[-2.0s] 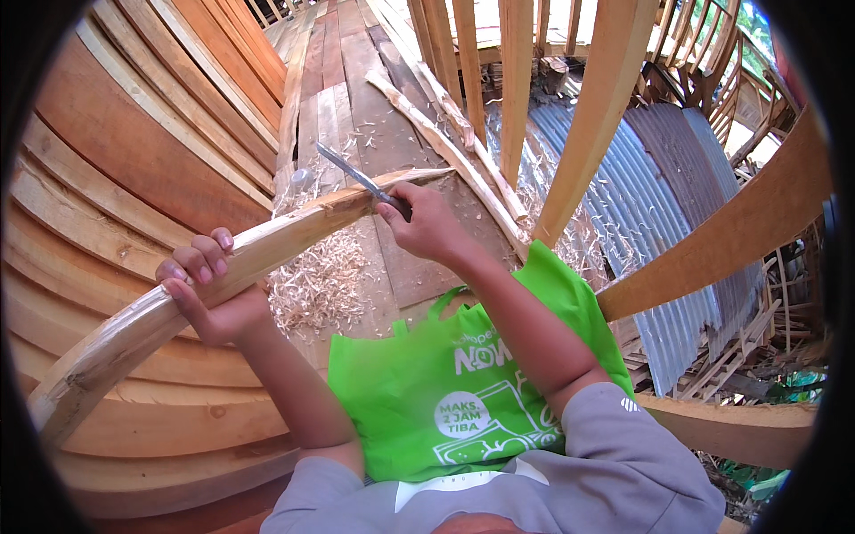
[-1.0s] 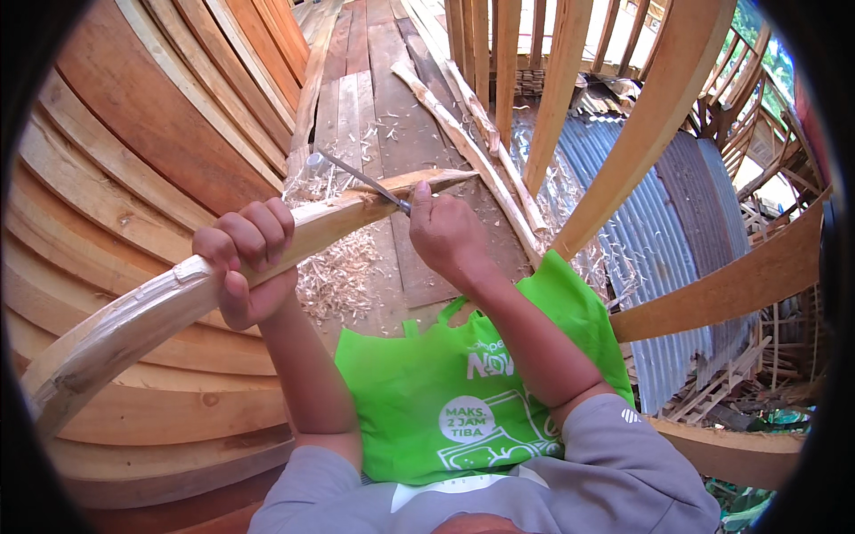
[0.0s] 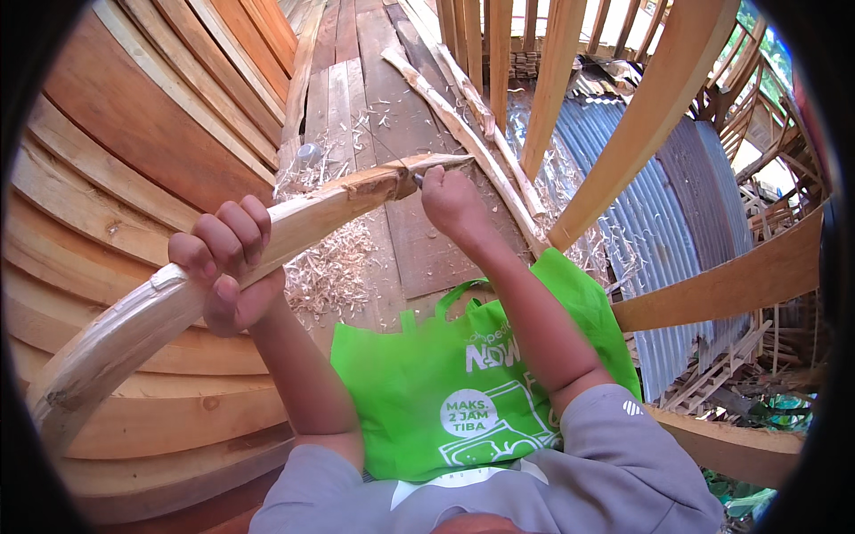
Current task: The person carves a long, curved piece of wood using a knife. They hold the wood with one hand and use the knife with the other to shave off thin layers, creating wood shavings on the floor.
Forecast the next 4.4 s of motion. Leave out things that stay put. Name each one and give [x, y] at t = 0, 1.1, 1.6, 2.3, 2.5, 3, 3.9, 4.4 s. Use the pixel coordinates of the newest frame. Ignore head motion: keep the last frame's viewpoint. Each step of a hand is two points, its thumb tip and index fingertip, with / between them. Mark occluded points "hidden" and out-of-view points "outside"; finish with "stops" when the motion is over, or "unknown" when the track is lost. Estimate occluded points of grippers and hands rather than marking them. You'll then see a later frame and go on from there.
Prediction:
carving knife: [406, 171] [444, 159] [422, 170] [403, 167] [412, 165] [400, 169] [446, 163] [419, 163]
right hand: [434, 171]/[437, 197] [464, 163]/[460, 188] [449, 164]/[451, 192] [445, 167]/[448, 195] [443, 162]/[442, 187] [436, 166]/[441, 196] [462, 162]/[464, 188] [444, 166]/[448, 192]

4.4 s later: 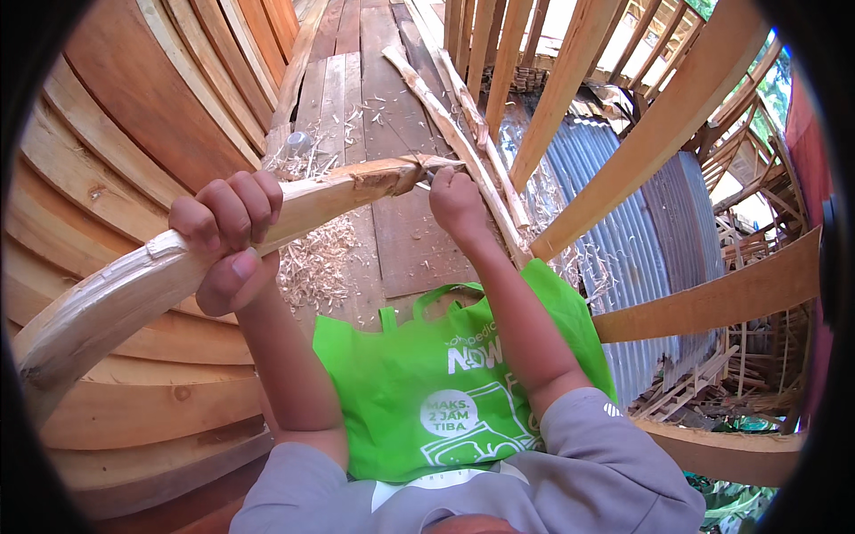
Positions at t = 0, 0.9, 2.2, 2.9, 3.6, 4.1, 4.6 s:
long carved wooden stick: [265, 223] [263, 223] [224, 240] [210, 238] [260, 230] [269, 220] [274, 215]
carving knife: [419, 163] [421, 167] [430, 161] [437, 166] [411, 165] [420, 169] [385, 161]
left hand: [247, 261]/[211, 245] [250, 262]/[212, 243] [250, 249]/[216, 231] [254, 246]/[221, 227] [254, 258]/[218, 241] stops
right hand: [444, 169]/[443, 195] [440, 164]/[438, 191] [453, 169]/[447, 186] [445, 180]/[447, 191] [445, 178]/[449, 188] [421, 182]/[433, 195] [417, 178]/[427, 193]

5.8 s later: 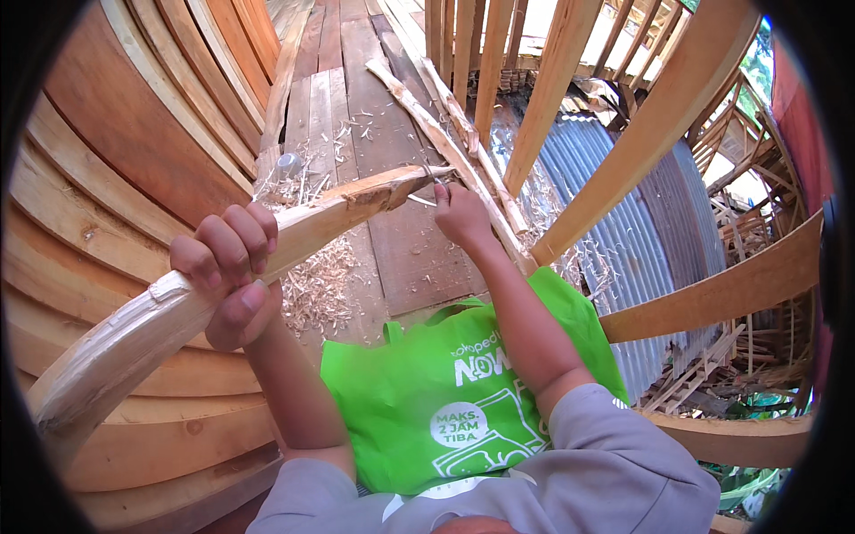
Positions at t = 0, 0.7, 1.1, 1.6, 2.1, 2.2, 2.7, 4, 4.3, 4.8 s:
long carved wooden stick: [265, 250] [253, 265] [285, 259] [296, 254] [303, 252] [290, 258] [286, 257] [291, 260] [297, 250] [291, 252]
carving knife: [432, 175] [414, 174] [393, 194] [401, 189] [417, 188] [381, 197] [403, 188] [417, 190] [424, 184] [418, 187]
left hand: [256, 290]/[210, 276] [243, 318]/[204, 284] [229, 330]/[229, 309] [229, 328]/[234, 316] [236, 331]/[237, 319] [236, 332]/[236, 320] [243, 333]/[239, 318] [241, 345]/[235, 324] [238, 316]/[240, 307] [232, 331]/[234, 320]
right hand: [441, 187]/[449, 199] [434, 183]/[443, 196] [428, 187]/[429, 221] [436, 190]/[438, 217] [435, 188]/[440, 215] [425, 192]/[433, 221] [429, 185]/[437, 213] [436, 187]/[443, 207] [447, 181]/[452, 204] [447, 180]/[452, 203]

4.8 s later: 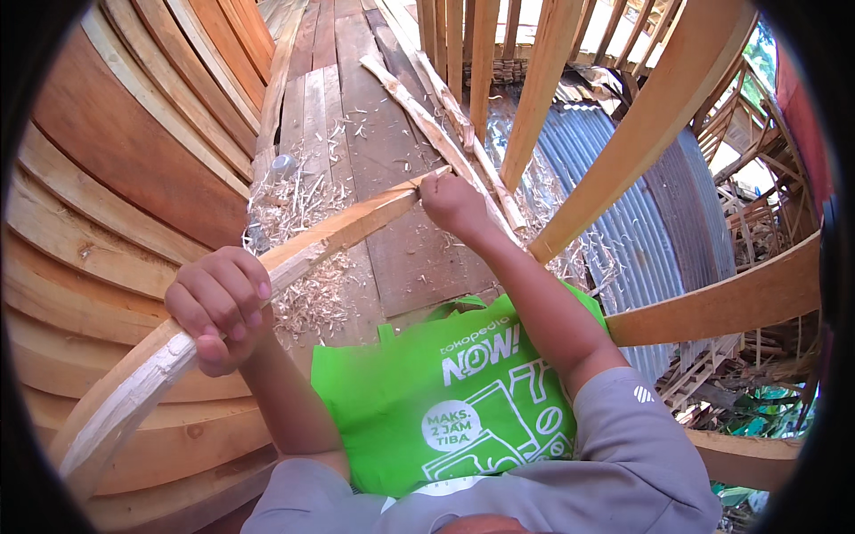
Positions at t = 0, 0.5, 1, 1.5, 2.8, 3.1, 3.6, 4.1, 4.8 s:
long carved wooden stick: [265, 271] [267, 270] [267, 272] [187, 309] [85, 323] [87, 271] [94, 280] [111, 312] [216, 344]
carving knife: [413, 187] [422, 186] [408, 190] [416, 160] [363, 381] [281, 428] [401, 365] [446, 177] [421, 176]
green printed tote bag: [454, 391] [454, 391] [454, 391] [454, 391] [479, 378] [459, 438] [474, 426] [429, 411] [429, 411]
left hand: [210, 352]/[213, 339] [202, 347]/[209, 338] [195, 326]/[206, 324] [224, 300]/[226, 279] [162, 266]/[138, 269] [158, 219]/[140, 222] [135, 246]/[151, 248] [133, 262]/[144, 260] [130, 398]/[116, 397]
right hand: [442, 179]/[449, 202] [443, 181]/[452, 199] [430, 191]/[434, 210] [427, 156]/[445, 190] [354, 405]/[376, 386] [278, 471]/[294, 462] [359, 423]/[327, 406] [440, 193]/[439, 194] [417, 194]/[423, 213]

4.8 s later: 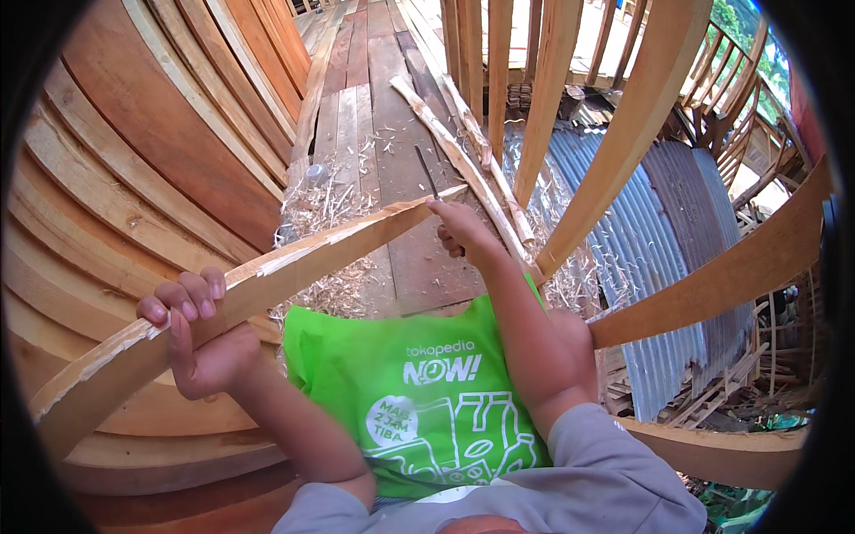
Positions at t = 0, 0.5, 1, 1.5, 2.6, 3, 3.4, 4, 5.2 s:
long carved wooden stick: [254, 287] [268, 284] [275, 285] [282, 283] [263, 293] [266, 291] [272, 288] [266, 290] [255, 287]
carving knife: [433, 187] [428, 209] [395, 212] [422, 205] [370, 211] [367, 213] [398, 207] [372, 214] [392, 218]
left hand: [174, 317]/[160, 318] [187, 330]/[178, 320] [187, 343]/[200, 329] [185, 322]/[201, 320] [186, 312]/[202, 313] [188, 318]/[203, 318] [191, 318]/[206, 318] [197, 316]/[212, 316] [140, 322]/[164, 286]
right hand: [429, 202]/[434, 220] [437, 219]/[439, 238] [422, 213]/[422, 232] [442, 212]/[443, 231] [412, 210]/[421, 234] [417, 210]/[423, 235] [419, 211]/[424, 235] [407, 219]/[417, 242] [400, 235]/[405, 207]

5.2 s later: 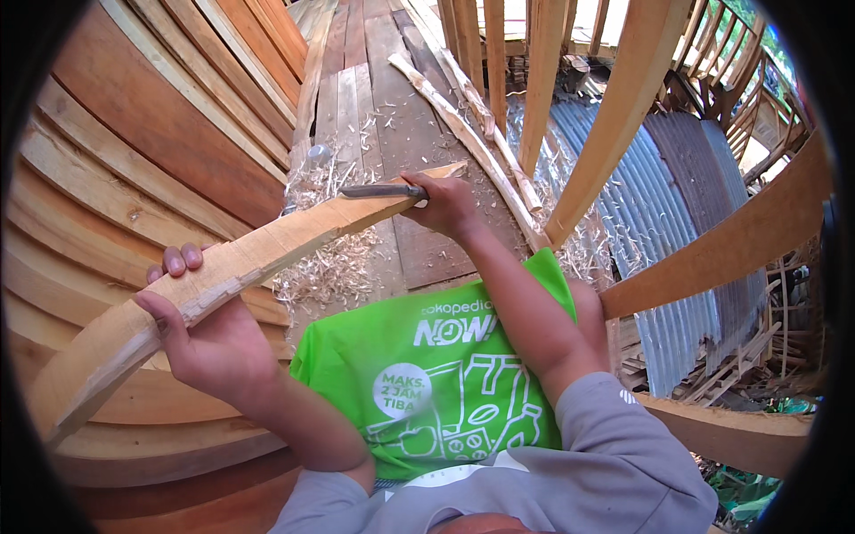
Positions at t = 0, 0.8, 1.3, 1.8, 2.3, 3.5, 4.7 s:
long carved wooden stick: [247, 262] [242, 254] [252, 288] [247, 288] [258, 279] [248, 287] [206, 307]
carving knife: [391, 191] [403, 174] [373, 202] [381, 201] [396, 195] [392, 201] [387, 192]
left hand: [134, 305]/[159, 269] [171, 261]/[182, 264] [218, 313]/[215, 314] [212, 290]/[197, 295] [219, 281]/[200, 290] [223, 278]/[201, 286] [232, 263]/[210, 283]
right hand: [400, 208]/[404, 179] [422, 178]/[431, 203] [418, 197]/[429, 218] [427, 199]/[436, 220] [431, 198]/[434, 218] [432, 198]/[435, 223] [423, 189]/[433, 206]

